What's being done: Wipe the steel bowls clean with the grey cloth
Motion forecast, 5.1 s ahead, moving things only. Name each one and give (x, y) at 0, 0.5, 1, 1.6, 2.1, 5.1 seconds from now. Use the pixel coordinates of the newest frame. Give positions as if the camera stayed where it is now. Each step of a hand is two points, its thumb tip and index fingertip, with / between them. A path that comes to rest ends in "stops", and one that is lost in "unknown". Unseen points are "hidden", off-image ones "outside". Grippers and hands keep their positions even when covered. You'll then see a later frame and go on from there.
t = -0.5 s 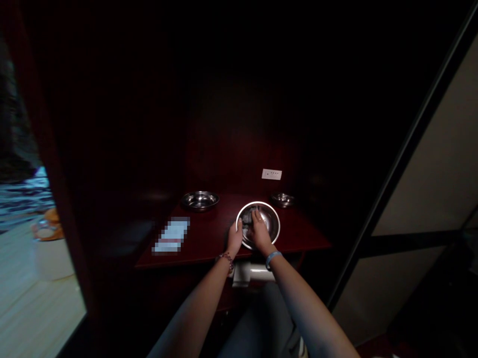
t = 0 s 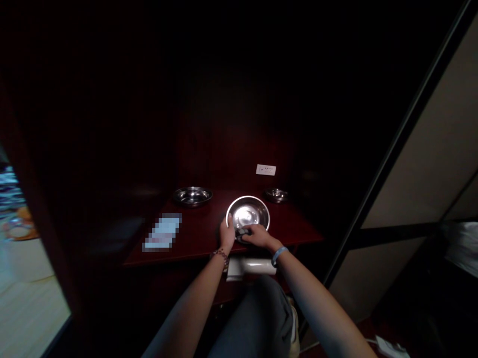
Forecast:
large steel bowl: (248, 219) (246, 218) (245, 220) (242, 219) (242, 220) (239, 224)
grey cloth: (242, 233) (270, 216) (272, 218) (267, 220) (269, 218) (254, 222)
left hand: (231, 216)/(235, 219) (231, 217)/(233, 215) (228, 220)/(225, 213) (229, 221)/(232, 215) (239, 237)/(240, 235) (225, 218)/(231, 214)
right hand: (243, 238)/(240, 235) (271, 218)/(266, 212) (272, 220)/(269, 215) (267, 222)/(266, 217) (270, 221)/(269, 217) (252, 237)/(251, 221)

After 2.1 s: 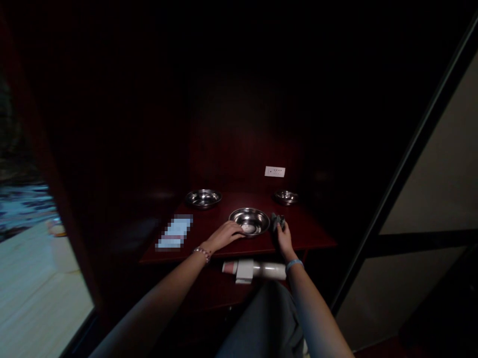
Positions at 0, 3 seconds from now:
grey cloth: (277, 221) (261, 224)
left hand: (246, 240)/(247, 237) (233, 220)/(239, 216)
right hand: (278, 224)/(278, 220) (259, 240)/(258, 223)

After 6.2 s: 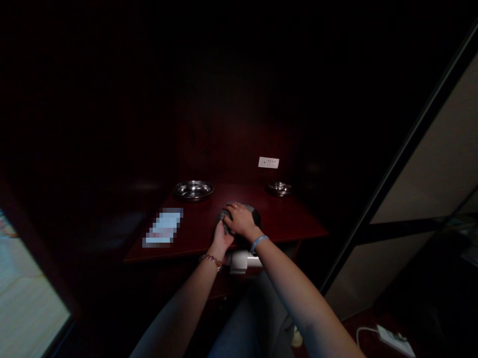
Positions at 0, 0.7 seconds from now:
grey cloth: (226, 216) (241, 207)
right hand: (224, 215)/(223, 208) (241, 204)/(241, 203)

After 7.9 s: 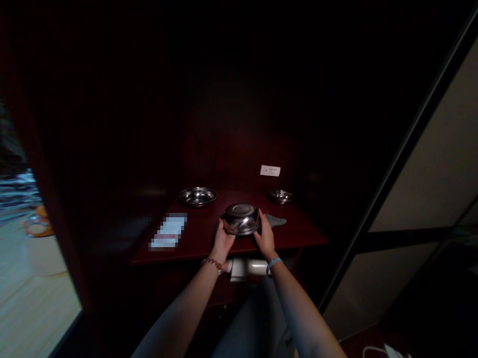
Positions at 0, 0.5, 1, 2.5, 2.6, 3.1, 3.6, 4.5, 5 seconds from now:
large steel bowl: (241, 219) (255, 206) (242, 208) hidden (244, 210) (243, 210) (232, 204) (234, 204) (228, 202)
grey cloth: (275, 221) (275, 221) (276, 220) (242, 218) (242, 218) (240, 230) (246, 216) (260, 216) (252, 216)
left hand: (223, 219)/(229, 212) (238, 218)/(233, 211) (234, 219)/(232, 214) unknown
right hand: (256, 229)/(259, 212) (260, 218)/(256, 218) (274, 217)/(266, 218) (240, 236)/(240, 214) (240, 236)/(241, 214) (236, 241)/(233, 226) (247, 229)/(243, 220) (257, 222)/(256, 216) (255, 219)/(252, 211)

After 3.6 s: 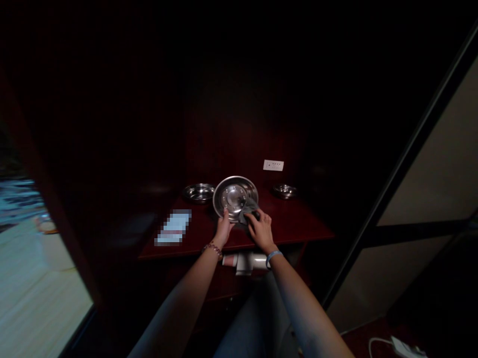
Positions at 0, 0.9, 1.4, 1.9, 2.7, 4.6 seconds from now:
grey cloth: (249, 211) (263, 211) (255, 211) (239, 213) (249, 211) (274, 209)
right hand: (250, 224)/(246, 215) (260, 217)/(260, 211) (258, 214)/(255, 206) (256, 214)/(244, 209) (246, 215)/(249, 212) (269, 211)/(268, 209)

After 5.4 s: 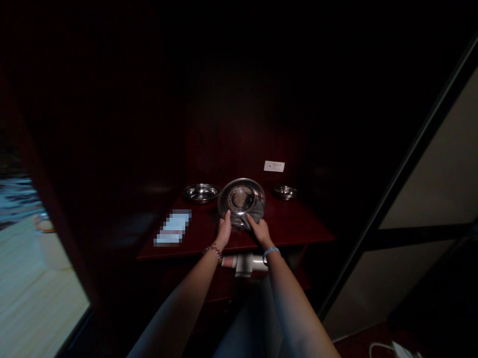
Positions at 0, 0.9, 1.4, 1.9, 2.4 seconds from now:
left hand: (230, 211)/(233, 210) (249, 219)/(248, 211) (245, 216)/(246, 215) (237, 211)/(237, 207) (238, 216)/(239, 212)

